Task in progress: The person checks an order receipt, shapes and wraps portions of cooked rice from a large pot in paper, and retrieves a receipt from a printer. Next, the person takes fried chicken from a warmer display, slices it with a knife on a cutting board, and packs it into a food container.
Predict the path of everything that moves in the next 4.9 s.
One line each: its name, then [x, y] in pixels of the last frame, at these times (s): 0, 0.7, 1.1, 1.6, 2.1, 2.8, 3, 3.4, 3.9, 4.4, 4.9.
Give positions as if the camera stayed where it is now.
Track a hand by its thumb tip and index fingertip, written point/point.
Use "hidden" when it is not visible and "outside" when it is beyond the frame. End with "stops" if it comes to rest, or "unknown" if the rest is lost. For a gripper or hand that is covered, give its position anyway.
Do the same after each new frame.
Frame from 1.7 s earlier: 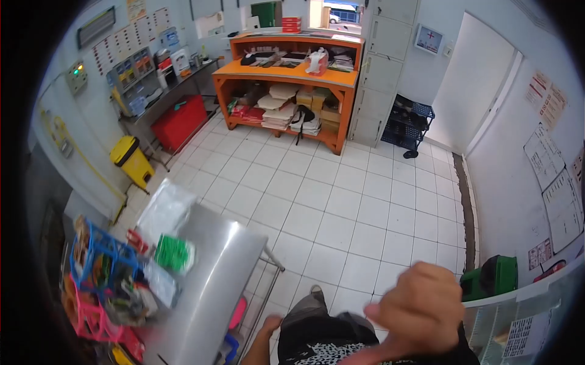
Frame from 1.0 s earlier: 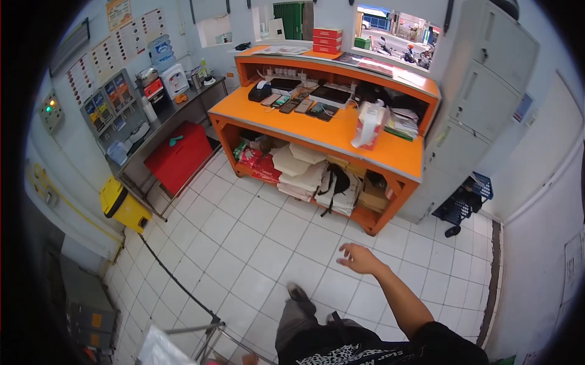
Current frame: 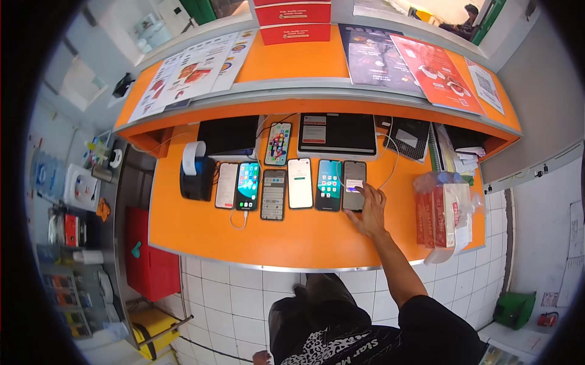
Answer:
long white printed receipt: [191, 157] [191, 157] [191, 157] [191, 157] [191, 157] [194, 154] [193, 181] [228, 214] [257, 237] [238, 231] [223, 226]
short white receipt piece: hidden hidden hidden hidden hidden hidden hidden hidden hidden [311, 101] [293, 95]
left hand: [264, 349]/[267, 348] [232, 300]/[231, 296] [235, 307]/[235, 305] [238, 303]/[237, 300] [219, 288]/[217, 284] [193, 190]/[175, 167] [193, 190]/[174, 167] [213, 201]/[216, 193] [267, 208]/[266, 222] [239, 203]/[243, 217] [225, 200]/[226, 213]
right hand: [346, 211]/[364, 184] [344, 168]/[364, 151] [347, 174]/[362, 156] [356, 192]/[368, 176] [350, 199]/[360, 187] [184, 157]/[196, 140] [200, 181]/[197, 161] [225, 206]/[224, 201] [268, 233]/[269, 230] [322, 92]/[329, 86] [301, 86]/[305, 83]

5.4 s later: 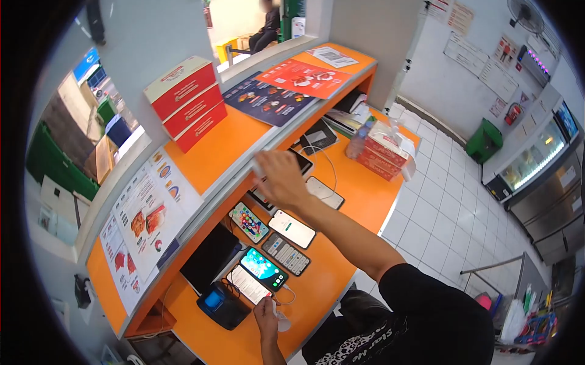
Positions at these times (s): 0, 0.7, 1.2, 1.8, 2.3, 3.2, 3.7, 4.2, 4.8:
long white printed receipt: [281, 318] [458, 240] [533, 192] [557, 192] [568, 206] hidden hidden hidden hidden
left hand: [267, 296]/[277, 303] [449, 248]/[445, 234] [531, 177]/[530, 177] [560, 192]/[560, 192] [570, 206]/[570, 206] unknown
right hand: [257, 181]/[259, 157] [456, 240]/[454, 236] [527, 215]/[528, 213] [548, 198]/[548, 197] [560, 210]/[560, 210] [574, 253]/[574, 253] unknown

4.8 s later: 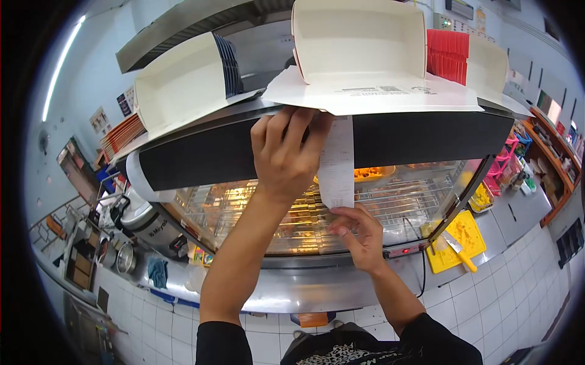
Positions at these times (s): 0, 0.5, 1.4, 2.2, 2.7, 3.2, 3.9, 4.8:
long white printed receipt: [337, 164] [333, 162] [316, 150] stops
orange and navy paper food box: [180, 87] [180, 87] [176, 88] [80, 239] [311, 284] [344, 276] stops
left hand: [318, 131]/[320, 119] [323, 145]/[305, 113] [144, 132]/[147, 135] unknown
right hand: [339, 228]/[335, 211] [343, 231]/[340, 213] [171, 222]/[154, 194] [141, 179]/[143, 160] [442, 250]/[449, 243] [473, 226]/[472, 223] [464, 295]/[441, 301] outside

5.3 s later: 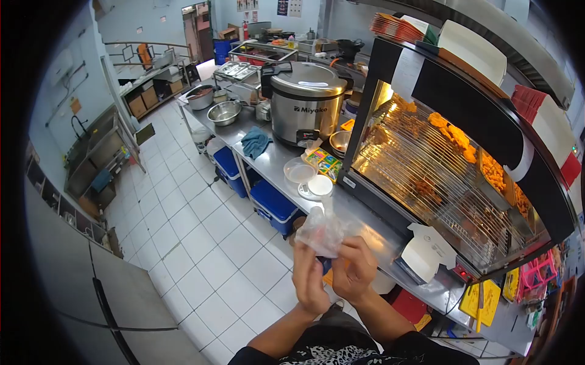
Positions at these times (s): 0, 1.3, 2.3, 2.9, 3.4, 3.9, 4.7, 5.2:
breaded fried chicken fillet: hidden hidden hidden hidden hidden hidden [302, 172] [388, 220]
sliding glass warmer door: [402, 160] [402, 160] [402, 160] [418, 167] [452, 194] [455, 190] [416, 165] [412, 156]
left hand: [317, 261]/[309, 227] [398, 175]/[394, 162] [350, 132]/[376, 141] [376, 141]/[373, 132] [425, 127]/[425, 123] [428, 124]/[427, 124] [286, 169]/[292, 170] [376, 217]/[380, 215]
right hand: [330, 256]/[332, 248] [408, 235]/[408, 226] [341, 191]/[342, 181] [381, 188]/[387, 177] [407, 176]/[423, 166] [412, 177]/[421, 167] [368, 154]/[378, 140] [413, 268]/[416, 260]

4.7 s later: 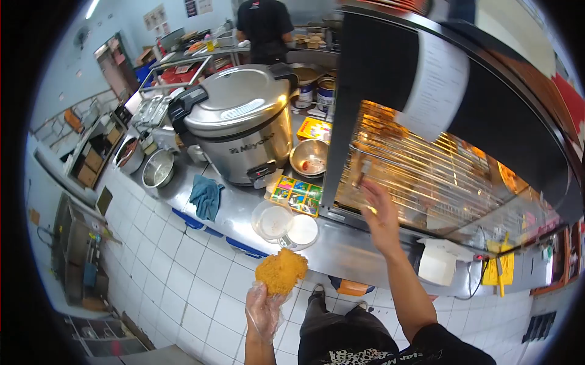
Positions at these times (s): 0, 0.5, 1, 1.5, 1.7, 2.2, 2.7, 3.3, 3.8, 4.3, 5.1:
yellow-handled kitchen knife: [499, 275] [499, 275] [503, 267] [515, 264] [509, 269] [503, 269] [505, 268] [506, 266] [503, 270] [500, 271] [521, 291]
breaded fried chicken fillet: [282, 271] [408, 287] [488, 309] [507, 264] [508, 263] [508, 263] [508, 263] [508, 263] [508, 263] [508, 263] [499, 263]
left hand: [262, 284]/[268, 269] [396, 297]/[397, 282] [489, 309]/[484, 305] [507, 264]/[504, 265] [503, 263]/[499, 265] [510, 249]/[509, 243] [513, 250]/[512, 247] [514, 247]/[513, 245] [513, 250]/[512, 246] [509, 249]/[508, 242] [507, 265]/[503, 260]
right hand: [361, 212]/[369, 182] [436, 294]/[438, 285] [502, 281]/[505, 277] [514, 281]/[514, 281] [511, 282]/[511, 280] [507, 278]/[507, 277] [508, 279]/[508, 277] [510, 276]/[510, 275] [507, 280]/[507, 279] [504, 282]/[504, 280] [519, 300]/[517, 303]

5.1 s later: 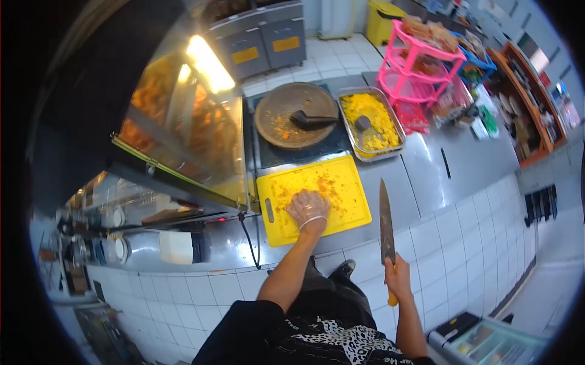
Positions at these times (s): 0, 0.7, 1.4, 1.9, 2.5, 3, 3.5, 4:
yellow-handled kitchen knife: [388, 239] [325, 202] [326, 211] [326, 211] [326, 211] hidden hidden hidden
breaded fried chicken fillet: [308, 203] [193, 257] [186, 242] [189, 241] [189, 241] [189, 241] hidden hidden
steel rice cooker lid: hidden [60, 224] [60, 224] [60, 224] [62, 210] [58, 214] [61, 226] hidden
left hand: [327, 201]/[314, 195] [200, 252]/[195, 252] [166, 243]/[169, 243] [96, 263]/[98, 264] [57, 226]/[55, 223] [57, 221]/[57, 219] [85, 284]/[88, 284] [116, 259]/[116, 259]
right hand: [386, 259]/[385, 264] [344, 223]/[349, 213] [249, 285]/[251, 278] [227, 326]/[232, 324] [109, 274]/[108, 268] [89, 267]/[88, 261] [102, 293]/[103, 289] [123, 292]/[124, 289]

